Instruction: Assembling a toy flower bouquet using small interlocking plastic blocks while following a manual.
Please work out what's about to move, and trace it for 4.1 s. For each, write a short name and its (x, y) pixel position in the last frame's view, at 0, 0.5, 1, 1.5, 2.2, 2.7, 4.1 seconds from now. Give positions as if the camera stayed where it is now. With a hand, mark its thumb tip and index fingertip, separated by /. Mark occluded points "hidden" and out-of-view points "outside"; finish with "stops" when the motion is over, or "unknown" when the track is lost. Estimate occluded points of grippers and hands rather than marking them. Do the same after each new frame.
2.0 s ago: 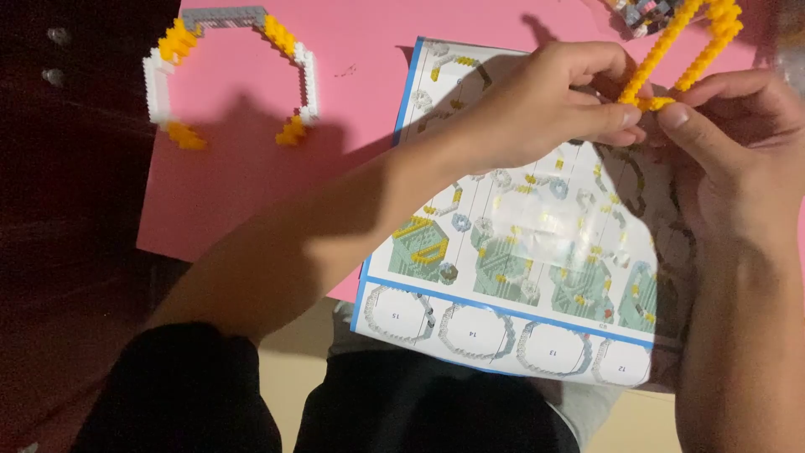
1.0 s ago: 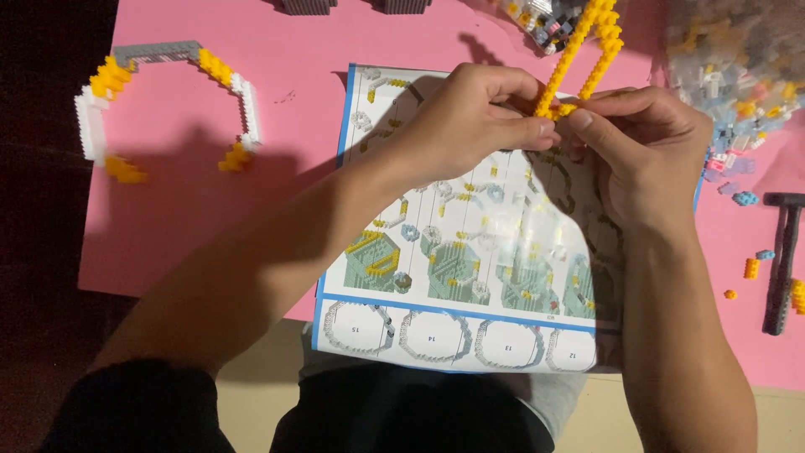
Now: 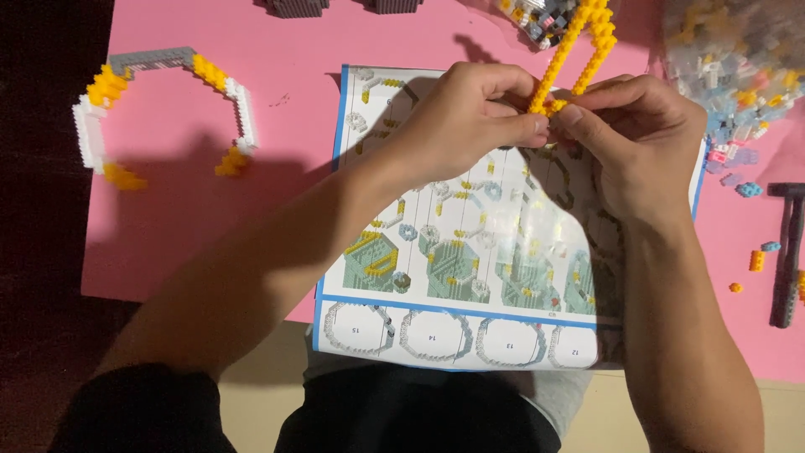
left hand: (550, 125)/(559, 112) (549, 123)/(555, 116) (548, 127)/(554, 120) (550, 121)/(556, 115) (550, 123)/(553, 116) (548, 126)/(550, 118) (549, 105)/(538, 115)

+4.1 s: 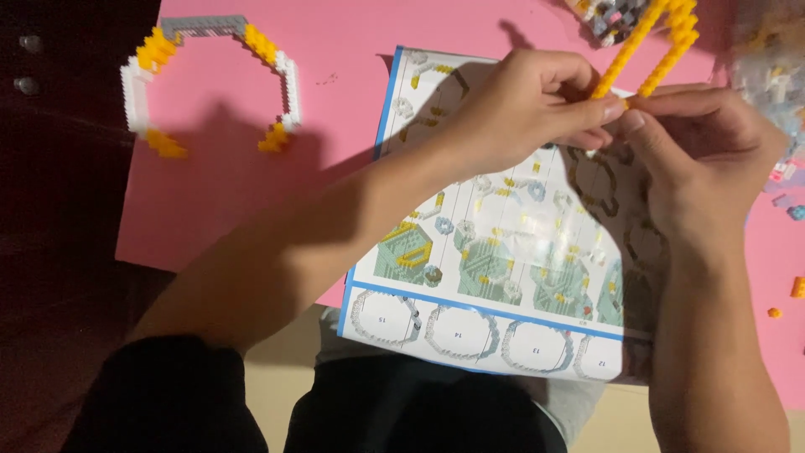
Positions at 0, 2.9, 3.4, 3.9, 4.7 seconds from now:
yellow block loop frame: (649, 45) hidden (624, 59) (641, 42) (655, 48)
bent yellow block strip: hidden hidden hidden (733, 225) (717, 251)
left hand: (619, 109)/(603, 118) (649, 44)/(580, 60) (650, 53)/(613, 67) (654, 57)/(628, 69) (661, 68)/(658, 75)

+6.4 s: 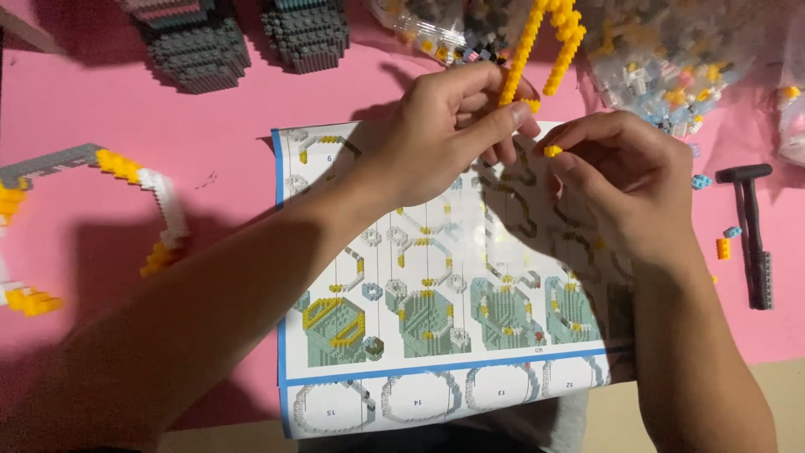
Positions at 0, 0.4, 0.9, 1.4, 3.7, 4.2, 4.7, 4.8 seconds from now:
yellow block loop frame: (542, 48) (551, 70) (555, 83) (559, 85) (537, 83) (573, 59) (574, 76) (570, 85)
small yellow brick: (552, 151) (562, 125) (551, 127) (548, 134) hidden hidden hidden hidden
left hand: (524, 112)/(528, 109) (532, 129)/(543, 126) (532, 131)/(542, 128) (535, 136)/(543, 132) (519, 91)/(547, 99) (539, 110)/(563, 66) (539, 107)/(574, 76) (535, 110)/(570, 81)
right hand: (553, 159)/(556, 147) (567, 134)/(569, 124) (565, 129)/(568, 122) (561, 131)/(565, 128) (604, 128)/(607, 141) (584, 111)/(579, 105) (567, 118)/(567, 113) (563, 121)/(565, 122)

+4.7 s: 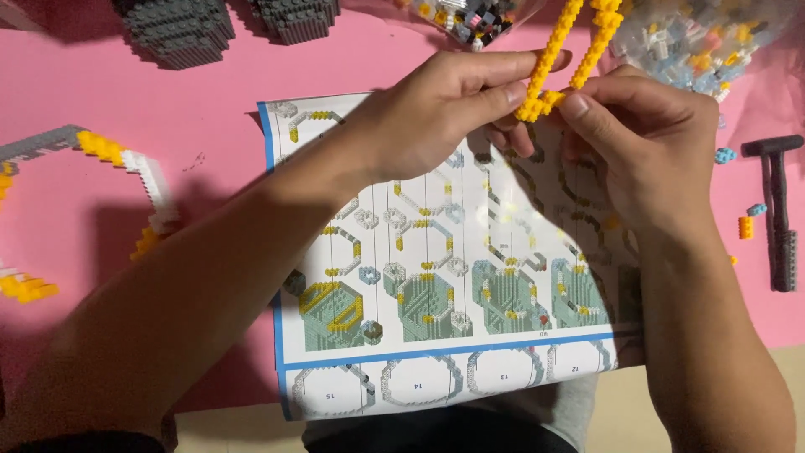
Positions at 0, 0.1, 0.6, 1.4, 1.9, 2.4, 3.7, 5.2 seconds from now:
yellow block loop frame: (571, 53) (568, 62) (567, 78) (567, 78) (555, 80) (582, 58) (547, 84) (552, 56)
left hand: (529, 89)/(571, 52) (525, 92)/(567, 58) (539, 124)/(562, 70) (544, 126)/(566, 60) (527, 116)/(546, 109) (537, 115)/(569, 73) (521, 126)/(528, 120) (538, 120)/(535, 123)
right hand: (565, 100)/(565, 94) (561, 103)/(563, 104) (584, 98)/(556, 60) (584, 99)/(565, 70) (573, 96)/(549, 56) (581, 100)/(587, 98) (558, 111)/(525, 77) (557, 105)/(558, 99)

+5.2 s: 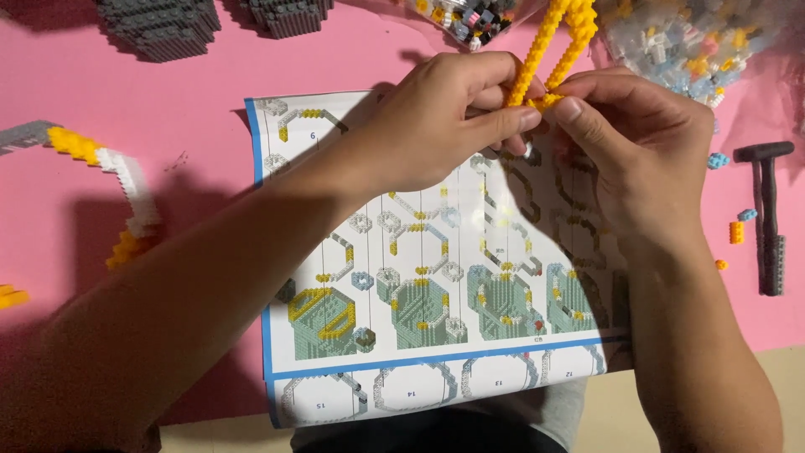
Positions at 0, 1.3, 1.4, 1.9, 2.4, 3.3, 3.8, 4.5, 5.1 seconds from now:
yellow block loop frame: (553, 50) (554, 58) (555, 55) (555, 50) (556, 49) (569, 49) stops
left hand: (539, 116)/(535, 119) (538, 122)/(530, 124) (541, 120)/(537, 121) (540, 118)/(520, 123) (540, 120)/(524, 126) (549, 125)/(548, 123) (553, 123)/(554, 122) (553, 122)/(552, 121) (551, 122)/(534, 127)
right hand: (558, 102)/(558, 95) (549, 106)/(558, 101) (546, 109)/(558, 102) (543, 109)/(554, 103) (544, 112)/(555, 106) (580, 98)/(565, 107) (581, 96)/(566, 103) (584, 94)/(571, 107) (581, 95)/(567, 113)

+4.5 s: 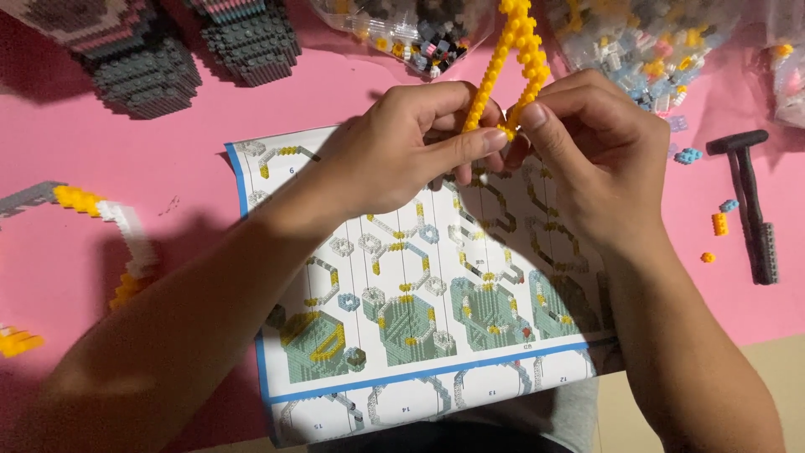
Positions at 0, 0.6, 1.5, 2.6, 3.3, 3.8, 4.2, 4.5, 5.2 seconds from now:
yellow block loop frame: (509, 68) (508, 69) (517, 56) (505, 64) (514, 71) (514, 65) (520, 85) (525, 111) (504, 133)
left hand: (500, 142)/(502, 139) (499, 141)/(487, 146) (496, 143)/(500, 140) (507, 154)/(514, 131) (500, 165)/(504, 127) (500, 147)/(502, 125) (507, 172)/(506, 149) (504, 187)/(504, 174) (499, 131)/(505, 146)
right hand: (527, 112)/(520, 124) (526, 113)/(518, 130) (522, 125)/(519, 112) (542, 105)/(518, 106) (528, 118)/(528, 120) (598, 66)/(552, 109) (575, 82)/(532, 90) (551, 102)/(535, 103) (562, 93)/(550, 145)

